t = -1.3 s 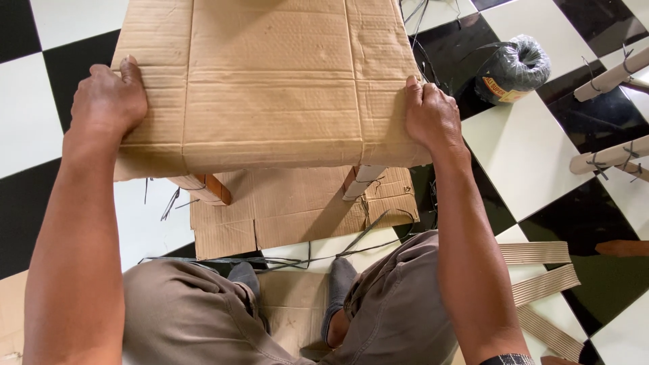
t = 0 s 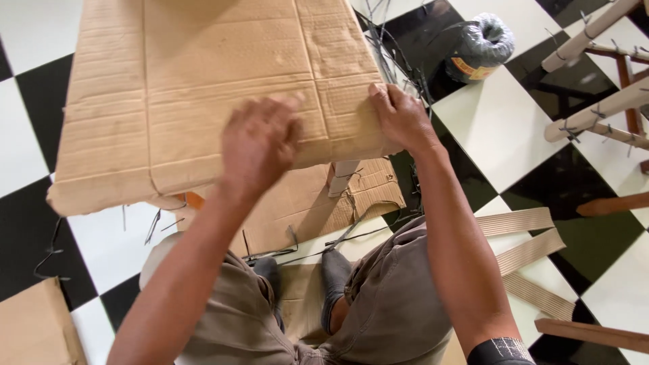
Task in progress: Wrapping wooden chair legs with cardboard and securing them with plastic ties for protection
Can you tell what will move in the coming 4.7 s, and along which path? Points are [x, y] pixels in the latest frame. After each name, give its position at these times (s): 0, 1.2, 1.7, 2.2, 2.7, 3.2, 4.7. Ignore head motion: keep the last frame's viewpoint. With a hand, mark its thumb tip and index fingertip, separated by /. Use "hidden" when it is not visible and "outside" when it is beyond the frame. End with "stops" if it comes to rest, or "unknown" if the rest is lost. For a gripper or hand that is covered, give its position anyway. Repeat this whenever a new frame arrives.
bundle of black plastic ties: [416, 86] [416, 86] [416, 86] [416, 86] [416, 86] [416, 86] [429, 114]
left hand: [298, 120]/[291, 110] [396, 188]/[394, 184] [396, 182]/[397, 179] [392, 186]/[392, 184] [379, 199]/[381, 197] [378, 213]/[383, 205] [351, 235]/[362, 209]
right hand: [373, 90]/[373, 99] [422, 142]/[421, 133] [428, 153]/[430, 139] [425, 167]/[425, 155] [429, 167]/[425, 159] [447, 162]/[441, 161] [402, 171]/[398, 167]

